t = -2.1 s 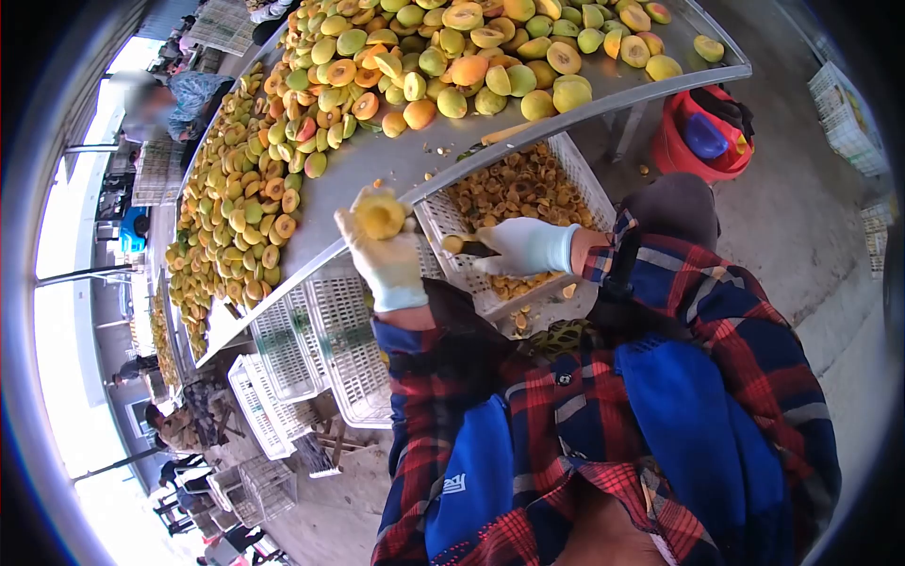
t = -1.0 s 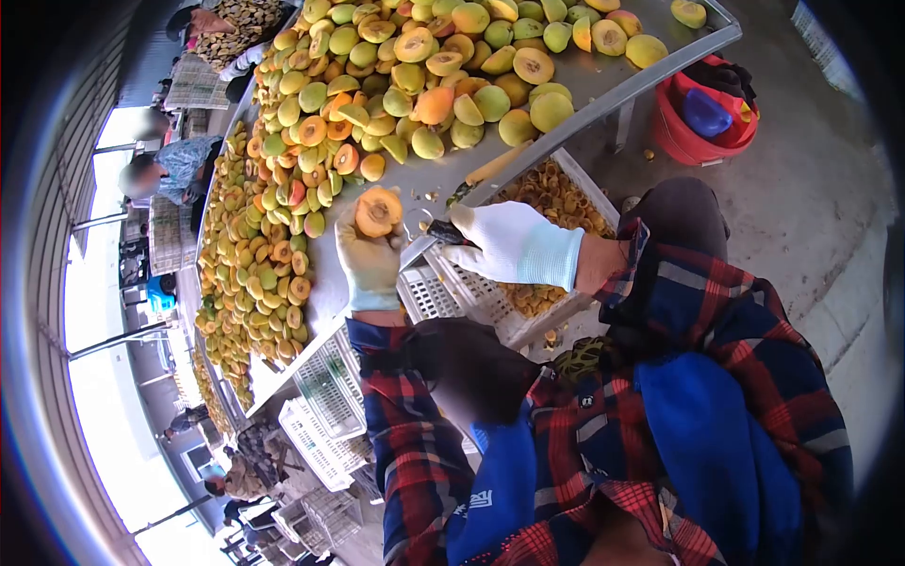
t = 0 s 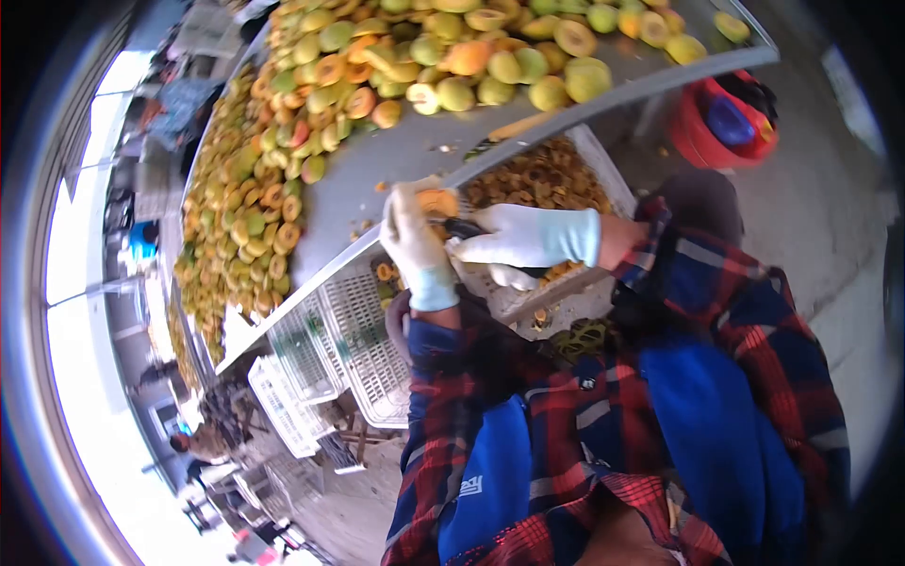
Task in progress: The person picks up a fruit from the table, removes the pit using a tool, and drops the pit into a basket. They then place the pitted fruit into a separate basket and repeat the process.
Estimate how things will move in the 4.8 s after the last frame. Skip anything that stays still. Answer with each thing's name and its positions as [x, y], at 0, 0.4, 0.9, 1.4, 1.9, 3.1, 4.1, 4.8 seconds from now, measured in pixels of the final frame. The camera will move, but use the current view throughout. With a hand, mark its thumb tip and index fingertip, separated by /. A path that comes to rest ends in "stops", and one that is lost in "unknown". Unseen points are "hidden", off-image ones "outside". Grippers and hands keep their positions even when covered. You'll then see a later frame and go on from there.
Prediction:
black-handled pitting tool: [461, 228] [469, 246] [461, 260] [483, 244] [499, 232] [436, 236] [528, 238] [502, 245]
orange peach half: [436, 207] [416, 235] [416, 248] hidden hidden hidden hidden hidden
orange-yellow peach half: [386, 113] [386, 113] [386, 113] [386, 113] hidden [405, 216] hidden hidden
left hand: [398, 186]/[433, 183] [401, 205]/[426, 201] [381, 213]/[443, 211] [337, 269]/[333, 273] [405, 113]/[381, 111] [368, 205]/[401, 189] [358, 248]/[357, 249] [337, 174]/[316, 173]
right hand: [461, 256]/[476, 266] [463, 270]/[479, 273] [458, 286]/[481, 292] [524, 230]/[530, 217] [511, 244]/[520, 227] [438, 260]/[456, 280] [547, 246]/[552, 236] [518, 260]/[527, 246]

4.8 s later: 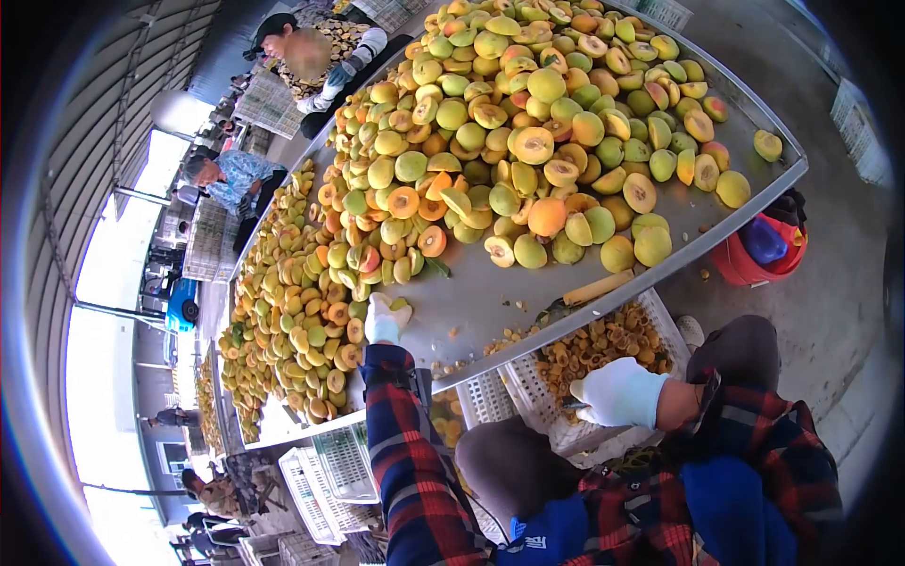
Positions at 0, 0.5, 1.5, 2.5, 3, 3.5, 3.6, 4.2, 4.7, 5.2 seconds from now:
black-handled pitting tool: [571, 402] [561, 388] [538, 387] [539, 400] [555, 399] [556, 398] [552, 403] [530, 416] [536, 428] [530, 420]
green-yellow peach half: [399, 306] [450, 381] [506, 381] [511, 391] [526, 400] [527, 402] [524, 405] [509, 408] [504, 409] [497, 409]
peach pit with greenish flesh: hidden [450, 382] [513, 383] [514, 396] [529, 402] [530, 405] [526, 408] hidden hidden hidden
left hand: [408, 308]/[386, 303] [416, 380]/[443, 356] [458, 389]/[495, 350] [474, 388]/[508, 365] [506, 379]/[536, 384] [504, 381]/[530, 384] [496, 382]/[532, 386] [488, 385]/[517, 381] [488, 396]/[513, 391] [479, 393]/[503, 393]
right hand: [585, 415]/[592, 401] [571, 406]/[572, 380] [549, 409]/[558, 385] [548, 422]/[554, 400] [570, 411]/[569, 390] [569, 411]/[568, 388] [561, 422]/[563, 400] [541, 442]/[554, 442] [538, 450]/[549, 443] [530, 438]/[539, 429]

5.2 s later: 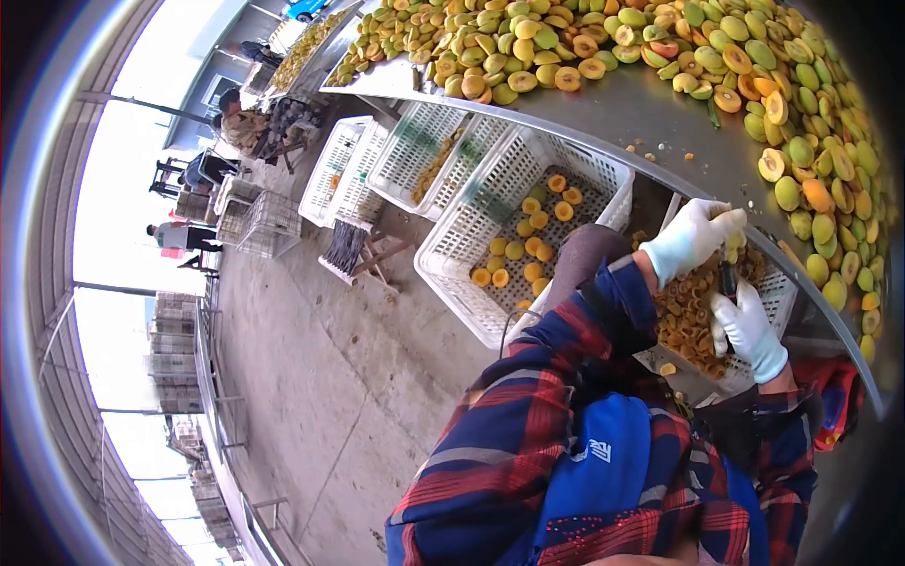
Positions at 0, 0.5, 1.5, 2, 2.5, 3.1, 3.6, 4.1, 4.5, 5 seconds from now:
black-handled pitting tool: [727, 279] [730, 278] [738, 286] [745, 288] [719, 289] [743, 290] [767, 272] [777, 255] [745, 261] [768, 274]
green-yellow peach half: [734, 241] [738, 242] [743, 260] [746, 251] [731, 219] hidden hidden hidden hidden hidden
orange peach half with red blush: [727, 99] [727, 99] [727, 99] [727, 99] [727, 99] [727, 99] [736, 109] [762, 208] [749, 229] [761, 238]
peach pit with orange flesh: hidden hidden hidden hidden hidden hidden hidden [763, 215] [749, 233] [758, 239]
left hand: [742, 214]/[741, 237] [733, 210]/[743, 222] [755, 218]/[758, 248] [754, 212]/[758, 231] [731, 188]/[743, 207] [727, 122]/[714, 111] [745, 120]/[727, 94] [769, 168]/[774, 196] [756, 187]/[758, 209] [774, 209]/[765, 216]
right hand: [715, 290]/[716, 293] [716, 298]/[710, 296] [724, 314]/[725, 330] [732, 309]/[715, 318] [708, 302]/[721, 289] [735, 294]/[723, 307] [765, 282]/[752, 284] [771, 271]/[776, 268] [738, 277]/[736, 274] [762, 291]/[740, 310]

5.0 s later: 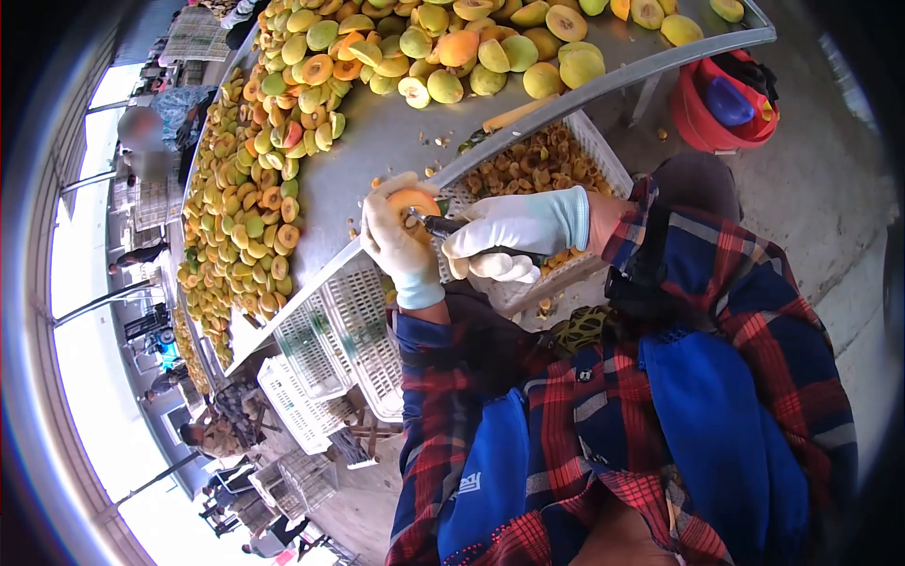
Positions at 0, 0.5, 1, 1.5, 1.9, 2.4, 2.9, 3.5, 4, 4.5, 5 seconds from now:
black-handled pitting tool: [444, 226] [451, 235] [509, 207] [516, 215] [465, 187] [444, 206] [441, 213] [445, 242] [465, 209] [486, 177] [445, 210]
orange peach half with red blush: [413, 211] [418, 194] [373, 320] hidden hidden hidden hidden hidden hidden hidden hidden
small yellow peach half: hidden hidden hidden [320, 128] [331, 160] [412, 198] [413, 197] [412, 192] hidden hidden hidden
pale yellow peach half: [414, 92] [414, 92] [414, 92] [414, 92] [414, 92] [414, 92] [414, 92] [414, 92] [414, 92] [402, 114] [414, 202]
peach pit with orange flesh: [412, 216] [426, 217] [488, 205] hidden hidden hidden hidden hidden hidden hidden hidden
peach pit with yellow flesh: hidden hidden hidden hidden [331, 160] [414, 200] [413, 200] [419, 225] [482, 174] hidden hidden
left hand: [376, 198]/[405, 182] [367, 188]/[412, 163] [361, 296]/[362, 297] [324, 131]/[309, 132] [313, 154]/[333, 147] [369, 191]/[402, 162] [375, 179]/[413, 172] [372, 177]/[412, 160] [377, 169]/[361, 159] [408, 105]/[398, 101] [359, 191]/[407, 174]
right hand: [449, 252]/[465, 278] [459, 260]/[472, 276] [528, 215]/[532, 205] [524, 226]/[537, 212] [477, 207]/[486, 184] [462, 223]/[471, 205] [448, 237]/[456, 231] [451, 266]/[454, 262] [545, 224]/[540, 220] [501, 194]/[512, 181] [456, 231]/[471, 207]

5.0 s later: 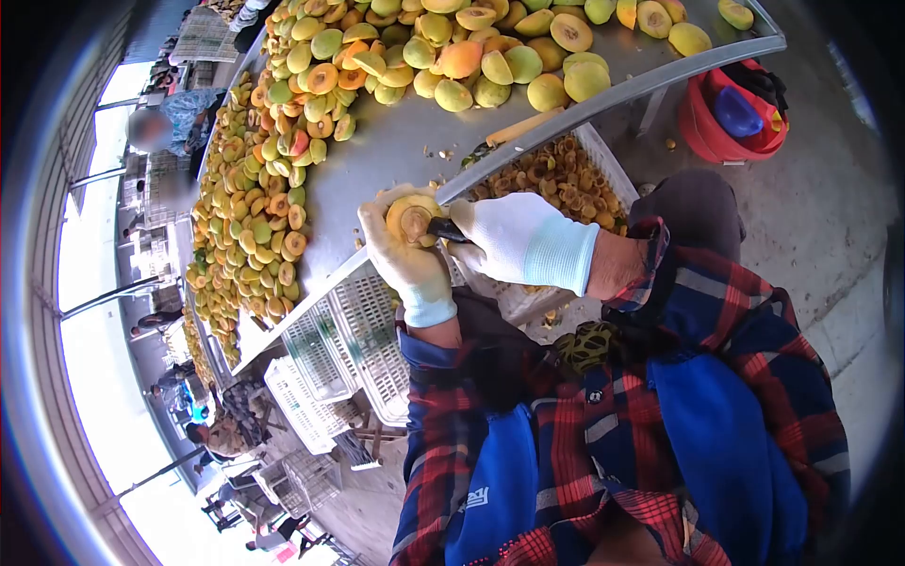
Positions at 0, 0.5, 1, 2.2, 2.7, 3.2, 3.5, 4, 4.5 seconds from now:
black-handled pitting tool: [445, 229] [457, 234] [452, 234] [454, 247] [448, 255] [481, 227] [497, 214] [477, 195] [440, 223]
pale yellow peach half: [414, 221] [424, 228] [420, 225] [422, 228] [421, 234] [357, 279] hidden hidden hidden
yellow peach half: [452, 95] [452, 95] [452, 95] [452, 95] [452, 95] [452, 95] [452, 95] [388, 140] [404, 218]
left hand: [360, 211]/[408, 193] [387, 205]/[415, 191] [370, 218]/[417, 189] [379, 216]/[419, 197] [369, 215]/[432, 206] [347, 254]/[347, 251] [409, 147]/[387, 134] [362, 147]/[391, 114] [370, 227]/[393, 177]
right hand: [456, 251]/[471, 226] [467, 254]/[475, 233] [461, 257]/[471, 234] [454, 274]/[463, 276] [454, 282]/[472, 303] [538, 245]/[540, 231] [518, 227]/[524, 215] [491, 219]/[500, 198] [446, 248]/[456, 220]

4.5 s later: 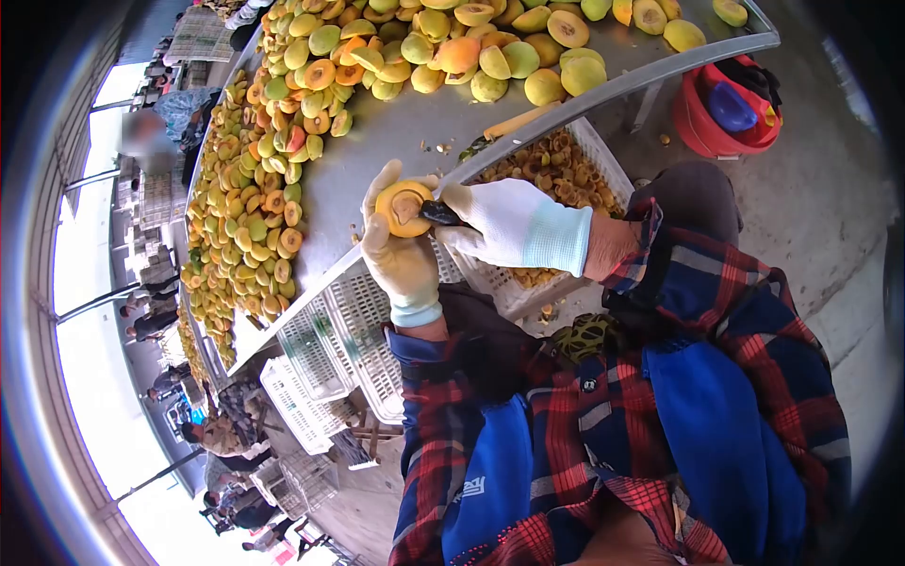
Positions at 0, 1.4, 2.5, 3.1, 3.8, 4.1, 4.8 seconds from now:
black-handled pitting tool: [440, 214] [444, 219] [447, 239] [448, 257] [490, 228] [489, 235] [502, 246]
yellow peach half: [404, 208] [413, 217] [408, 217] [397, 236] hidden hidden hidden
yellow-green peach half: [386, 88] [386, 88] [386, 88] [386, 88] [386, 88] [387, 112] [393, 212]
left hand: [370, 216]/[393, 168] [371, 207]/[394, 188] [371, 201]/[415, 185] [350, 231]/[400, 196] [323, 211]/[323, 216] [343, 115]/[340, 121] [351, 284]/[348, 265]
right hand: [446, 238]/[456, 210] [456, 237]/[465, 217] [442, 260]/[451, 254] [450, 282]/[451, 267] [497, 239]/[510, 221] [492, 248]/[500, 230] [512, 258]/[513, 253]

